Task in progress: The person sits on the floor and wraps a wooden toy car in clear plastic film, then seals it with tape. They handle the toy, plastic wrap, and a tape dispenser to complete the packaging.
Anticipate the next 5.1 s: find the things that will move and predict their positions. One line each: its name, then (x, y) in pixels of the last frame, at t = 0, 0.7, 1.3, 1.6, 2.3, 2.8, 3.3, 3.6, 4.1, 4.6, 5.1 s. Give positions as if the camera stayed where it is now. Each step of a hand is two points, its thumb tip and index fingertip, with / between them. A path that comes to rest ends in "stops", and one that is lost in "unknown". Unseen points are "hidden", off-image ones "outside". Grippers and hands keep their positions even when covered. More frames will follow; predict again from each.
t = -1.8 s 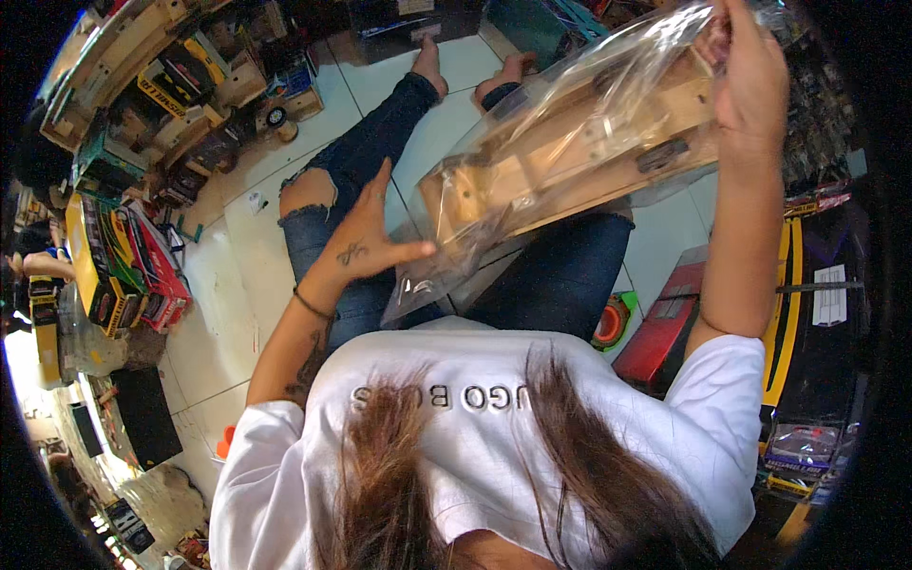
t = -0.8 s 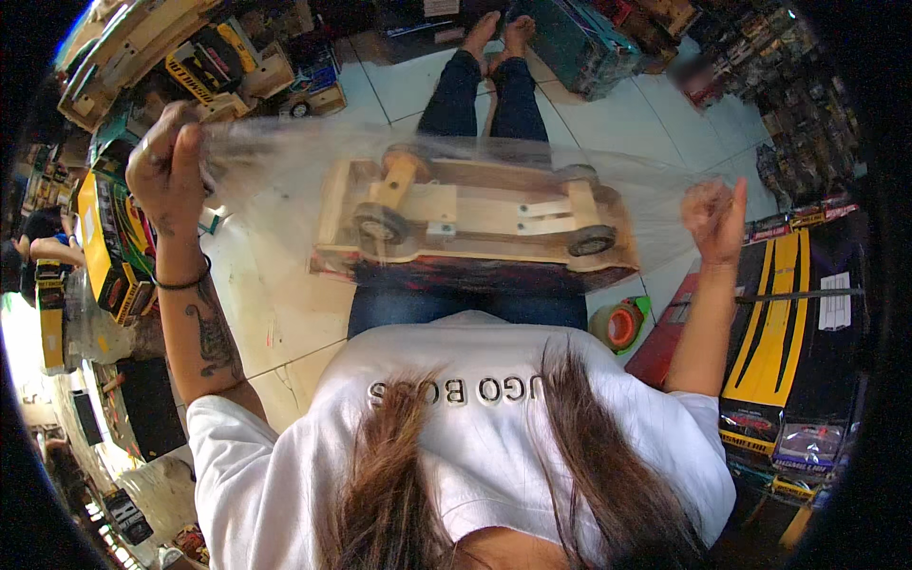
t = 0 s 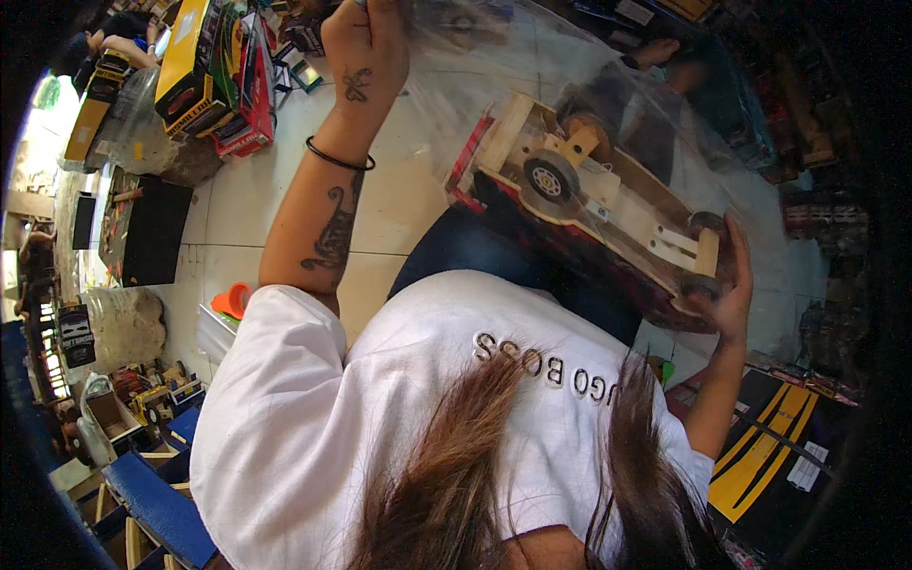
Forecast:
wooden toy bus with red and black sides: (591, 211) (593, 214) (590, 212) (606, 219) (645, 236) (747, 174) (760, 196) (704, 241) (627, 145) (548, 120) (651, 162)
clear plastic film: (563, 150) (587, 164) (588, 165) (628, 170) (638, 167) (738, 120) (767, 155) (691, 176) (613, 125) (541, 108) (631, 153)
left hand: outside/(382, 19) (426, 138)/(431, 106) (394, 88)/(403, 57) outside outside outside (659, 160)/(657, 35) (731, 202)/(730, 175) (554, 25)/(577, 44) (467, 70)/(453, 36) (508, 72)/(536, 76)
right hand: (684, 298)/(727, 216) (679, 291)/(723, 220) (700, 300)/(726, 232) (786, 307)/(751, 255) (804, 247)/(785, 244) unknown

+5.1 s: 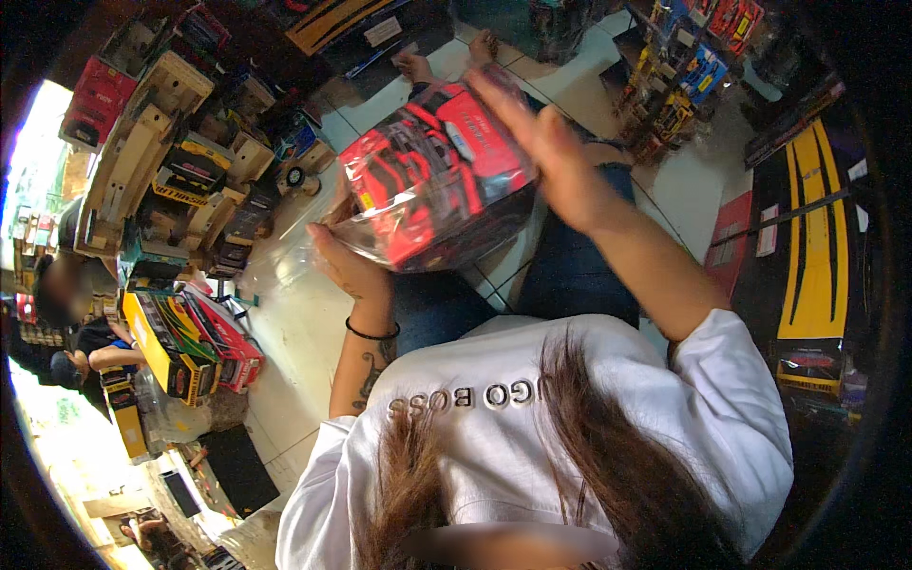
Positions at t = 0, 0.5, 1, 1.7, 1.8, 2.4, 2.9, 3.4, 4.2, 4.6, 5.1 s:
wooden toy bus with red and black sides: (435, 178) (483, 165) (473, 165) (458, 166) (458, 166) (453, 188) (454, 169) (463, 181) (451, 150) (442, 148) (434, 152)
clear plastic film: (413, 192) (452, 193) (433, 194) (380, 214) (370, 225) (394, 237) (363, 215) (456, 188) (430, 167) (391, 196) (376, 199)
green and orange tape dispenser: (663, 285) (663, 285) (663, 285) (663, 285) (663, 285) (663, 285) (663, 285) (663, 285) (668, 277) (666, 263) (635, 287)
left hand: (307, 227)/(336, 195) (368, 212)/(392, 155) (408, 323)/(272, 289) (528, 191)/(488, 121) (509, 191)/(481, 123) (538, 234)/(527, 174) (481, 183)/(458, 135) (472, 177)/(423, 122) (474, 164)/(428, 96) (504, 213)/(490, 146) (506, 202)/(469, 141)
right hand: (547, 112)/(475, 79) (536, 43)/(554, 44) (469, 70)/(478, 53) (486, 109)/(489, 91) (484, 108)/(488, 94) (479, 106)/(496, 88) (486, 125)/(480, 108) (480, 133)/(474, 119) (663, 289)/(681, 277) (654, 277)/(672, 268) (389, 59)/(381, 22)

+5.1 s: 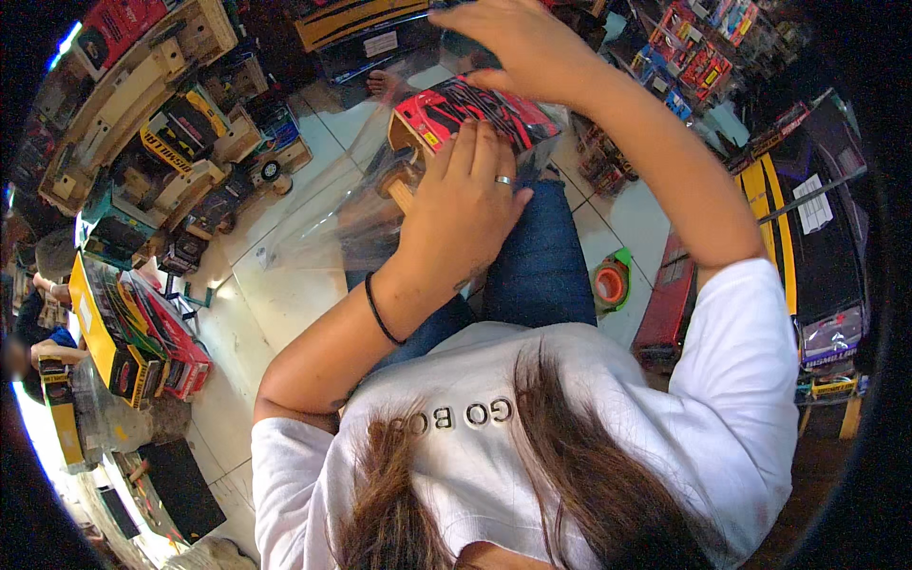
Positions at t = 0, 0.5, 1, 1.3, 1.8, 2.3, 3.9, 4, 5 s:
wooden toy bus with red and black sides: (463, 142) (462, 164) (462, 167) (460, 169) (448, 185) (449, 177) (441, 160) (440, 162) (433, 150)
clear plastic film: (399, 178) (433, 177) (441, 181) (442, 184) (442, 200) (435, 193) (374, 195) (373, 197) (367, 185)
green and orange tape dispenser: (611, 282) (611, 282) (611, 282) (611, 282) (611, 282) (611, 282) (387, 56) (387, 61) (390, 45)
left hand: (520, 195)/(498, 136) (467, 204)/(463, 150) (482, 197)/(458, 157) (472, 196)/(449, 160) (438, 167)/(430, 150) (461, 168)/(435, 130) (482, 179)/(443, 138) (482, 178)/(443, 137) (470, 169)/(434, 130)
right hand: (445, 52)/(445, 20) (460, 105)/(455, 83) (451, 103)/(462, 89) (465, 104)/(460, 99) (461, 121)/(466, 107) (467, 132)/(446, 113) (369, 43)/(393, 47) (372, 39)/(397, 43) (371, 36)/(390, 38)

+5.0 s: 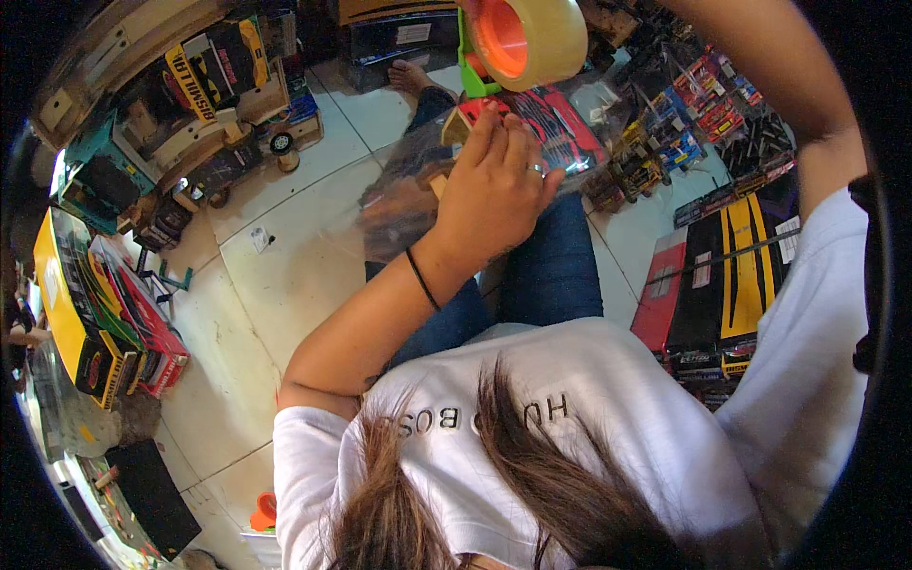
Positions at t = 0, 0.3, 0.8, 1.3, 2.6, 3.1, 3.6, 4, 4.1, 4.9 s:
wooden toy bus with red and black sides: (520, 150) (512, 158) (502, 159) (505, 165) (473, 156) (488, 148) (476, 167) (454, 193) (454, 213) (454, 213)
clear plastic film: (442, 171) (439, 179) (423, 188) (490, 163) (474, 151) (495, 132) (468, 149) (448, 173) (447, 172) (445, 203)
green and orange tape dispenser: (520, 40) (532, 55) (617, 212) (577, 288) (629, 266) stops
left hand: (553, 175)/(525, 130) (552, 169)/(525, 129) (535, 176)/(519, 143) (514, 156)/(507, 120) (360, 168)/(370, 152) outside (257, 119)/(265, 120) (274, 174)/(281, 175) (285, 183)/(274, 175) (281, 219)/(256, 191)
right hand: (478, 22)/(491, 30) (496, 38)/(511, 40) (628, 199)/(625, 142) (596, 314)/(598, 253) (478, 274)/(523, 181) (528, 258)/(537, 225) (584, 111)/(574, 118) (565, 131)/(559, 131) (562, 136)/(560, 134) (534, 146)/(540, 121)

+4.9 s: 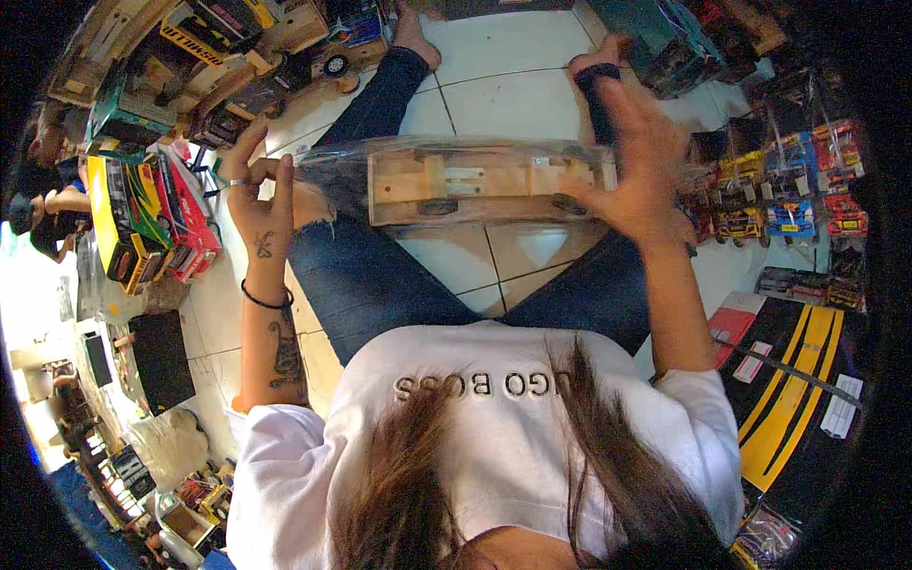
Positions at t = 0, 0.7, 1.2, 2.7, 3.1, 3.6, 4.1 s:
clear plastic film: (477, 174) (483, 173) (479, 166) (498, 173) (497, 173) (505, 168) (492, 169)
left hand: (286, 162)/(263, 133) (481, 140)/(471, 148) (347, 110)/(348, 88) (487, 150)/(484, 131) (500, 146)/(488, 149) (495, 159)/(486, 164) (447, 164)/(438, 157)
right hand: (602, 138)/(620, 108) (496, 161)/(499, 141) (495, 154)/(499, 149) (509, 162)/(510, 153) (510, 168)/(518, 154) (654, 170)/(662, 163) (515, 168)/(518, 158)

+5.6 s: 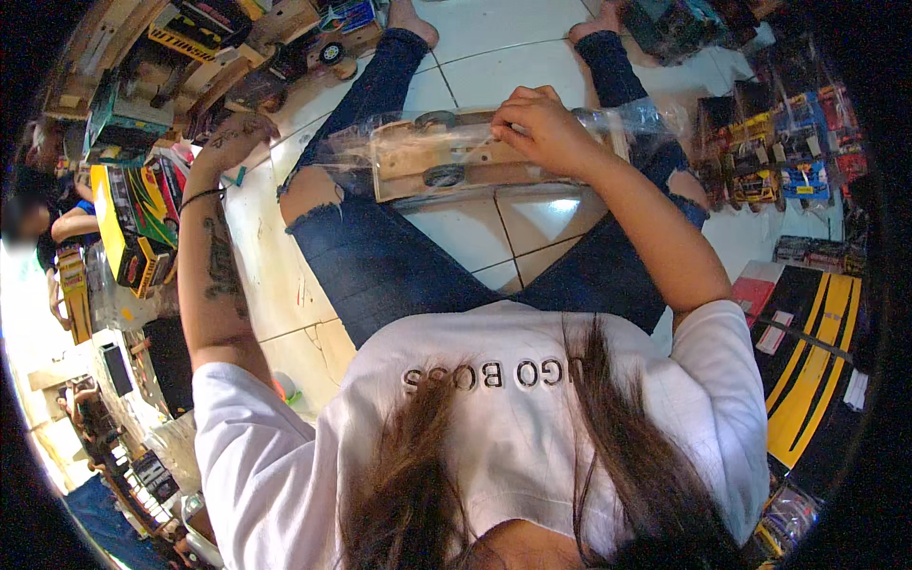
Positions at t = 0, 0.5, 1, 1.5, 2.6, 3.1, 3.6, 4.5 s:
clear plastic film: (492, 145) (504, 142) (510, 140) (501, 142) (511, 140) (505, 145) (489, 148) (494, 150)
left hand: (297, 120)/(295, 127) (480, 138)/(475, 132) (480, 137)/(474, 145) (479, 140)/(471, 140) (506, 130)/(499, 143) (507, 136)/(498, 138) (340, 136)/(331, 113) (412, 140)/(405, 129)
right hand: (495, 136)/(498, 130) (492, 133)/(495, 130) (660, 148)/(663, 141) (521, 146)/(521, 133) (606, 146)/(607, 128) (542, 137)/(547, 121) (516, 134)/(527, 136) (519, 142)/(530, 139)

